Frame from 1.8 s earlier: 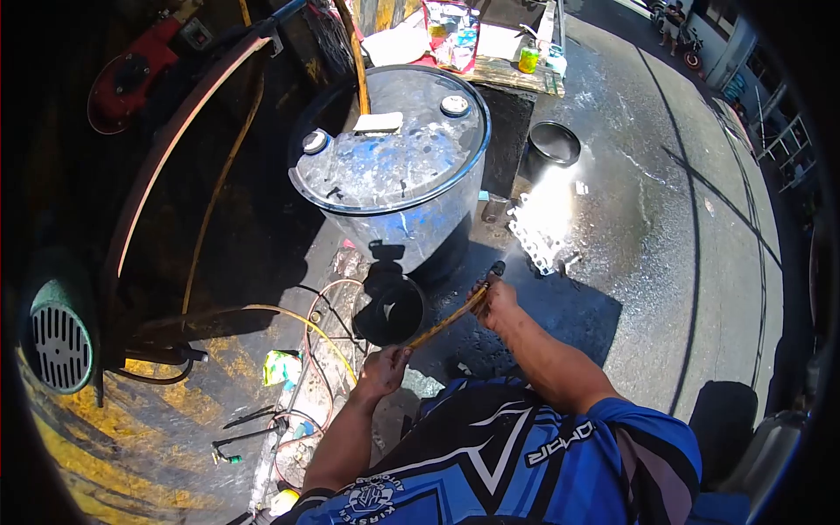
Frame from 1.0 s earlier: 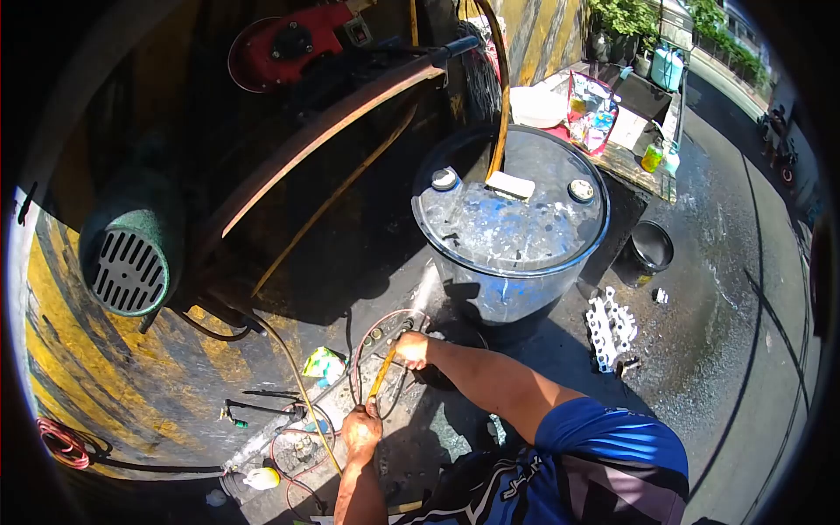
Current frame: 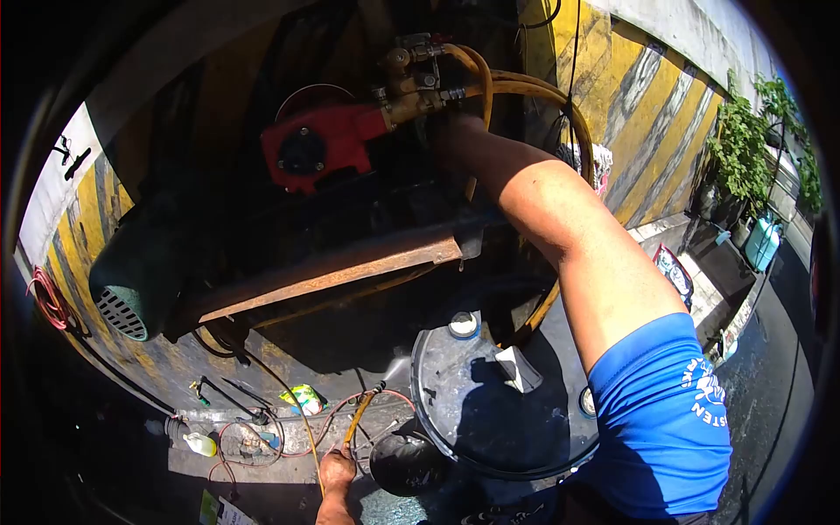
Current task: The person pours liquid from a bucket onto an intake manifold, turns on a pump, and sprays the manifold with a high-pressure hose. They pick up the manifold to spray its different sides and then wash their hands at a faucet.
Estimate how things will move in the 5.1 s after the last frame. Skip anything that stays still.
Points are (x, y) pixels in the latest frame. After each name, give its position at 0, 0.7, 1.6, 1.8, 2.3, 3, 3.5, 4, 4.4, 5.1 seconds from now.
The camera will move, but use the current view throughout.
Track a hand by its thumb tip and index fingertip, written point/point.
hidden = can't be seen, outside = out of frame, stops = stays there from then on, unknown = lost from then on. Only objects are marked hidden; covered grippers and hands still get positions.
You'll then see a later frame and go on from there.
yellow hose with spray wand: (356, 420) (374, 427) (336, 387) (405, 319) (466, 309) (234, 427) stops
left hand: (345, 445)/(342, 460) (356, 454)/(354, 470) (313, 433)/(308, 446) (401, 362)/(381, 375) (467, 356)/(464, 337) (290, 495)/(332, 477) (251, 500)/(259, 484) (186, 457)/(186, 456) (203, 445)/(209, 449) (213, 405)/(220, 403)
right hand: (439, 144)/(437, 126) (432, 116)/(435, 104) (524, 178)/(521, 151) (650, 304)/(652, 276) outside outside/(441, 524) (250, 503)/(253, 486) (183, 455)/(185, 460) (192, 399)/(202, 407) (191, 388)/(195, 389)

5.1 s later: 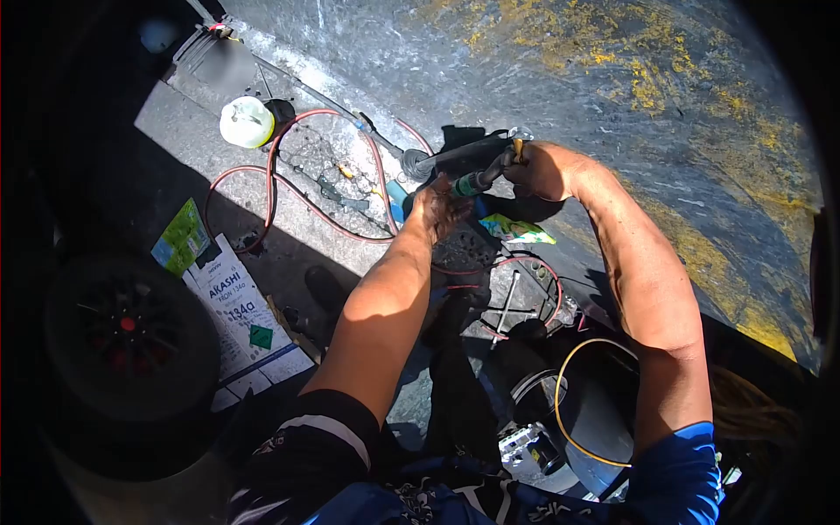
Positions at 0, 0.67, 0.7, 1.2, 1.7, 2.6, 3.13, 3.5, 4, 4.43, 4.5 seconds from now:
brass faucet T-handle: (517, 148) (519, 159) (519, 159) (519, 159) (519, 159) (519, 159) (519, 159) (512, 152) (515, 161) (554, 193) (554, 193)
left hand: (444, 172)/(460, 176) (435, 170)/(451, 177) (435, 173)/(448, 177) (449, 194)/(445, 179) (447, 191)/(448, 189) (424, 178)/(443, 174) (440, 177)/(457, 174) (443, 176)/(463, 185) (396, 163)/(406, 173) (652, 392)/(632, 288) (493, 348)/(477, 258)
right hand: (511, 171)/(516, 180) (423, 202)/(424, 181) (422, 196)/(423, 176) (432, 184)/(428, 178) (430, 162)/(427, 168) (438, 177)/(427, 178) (486, 186)/(480, 190) (514, 164)/(524, 163) (526, 139)/(513, 150) (609, 369)/(634, 313) (586, 369)/(592, 354)

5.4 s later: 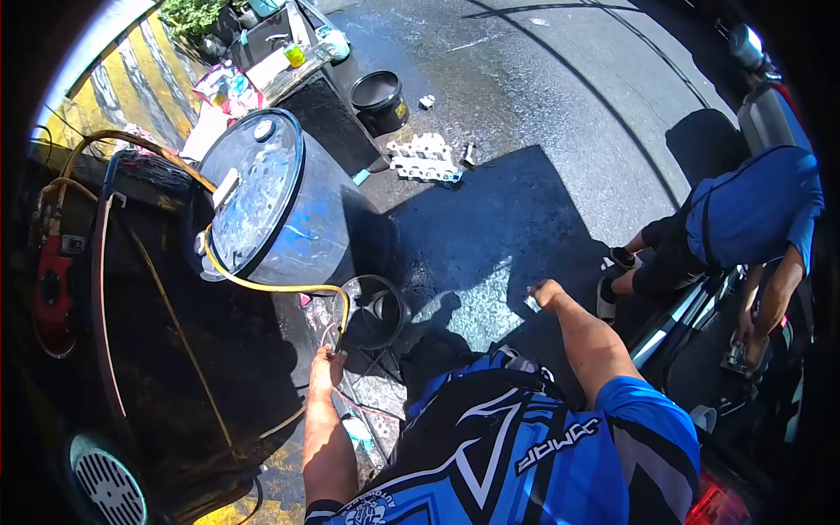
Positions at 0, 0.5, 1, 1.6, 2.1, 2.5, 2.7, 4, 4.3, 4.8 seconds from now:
silver intake manifold: (423, 159) (423, 159) (423, 159) (425, 152) (427, 152) (419, 102) (414, 73) (250, 95) (251, 124) (251, 122)
left hand: (344, 356)/(330, 346) (385, 212)/(374, 212) (413, 116)/(412, 123) (411, 137)/(413, 150) (418, 140)/(420, 143) (425, 95)/(415, 94) (424, 61)/(411, 59) (274, 78)/(246, 88) (276, 103)/(248, 114) (270, 109)/(248, 122)
right hand: (527, 292)/(536, 291) (573, 219)/(573, 226) (575, 154)/(578, 160) (580, 163)/(581, 168) (556, 147)/(558, 152) (495, 91)/(501, 97) (451, 58)/(449, 74) (292, 66)/(285, 77) (294, 88)/(281, 102) (288, 76)/(282, 94)

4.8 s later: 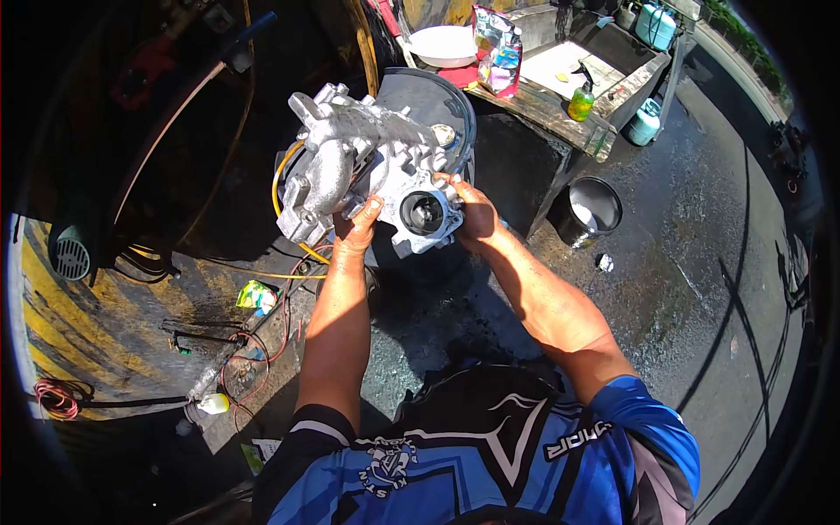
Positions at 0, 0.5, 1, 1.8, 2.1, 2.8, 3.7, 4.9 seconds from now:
silver intake manifold: (367, 168) (347, 195) (358, 195) (425, 117) (427, 105) (420, 110) (419, 117) (440, 131)
left hand: (376, 197)/(361, 169) (313, 229)/(315, 210) (311, 233)/(316, 213) (409, 128)/(398, 119) (405, 107)/(396, 99) (399, 108)/(394, 96) (378, 123)/(380, 112) (432, 143)/(422, 131)
right hand: (455, 174)/(430, 178) (422, 217)/(413, 201) (420, 218)/(412, 200) (476, 147)/(451, 139) (473, 139)/(454, 139) (470, 147)/(449, 141) (460, 148)/(450, 153) (478, 159)/(463, 162)

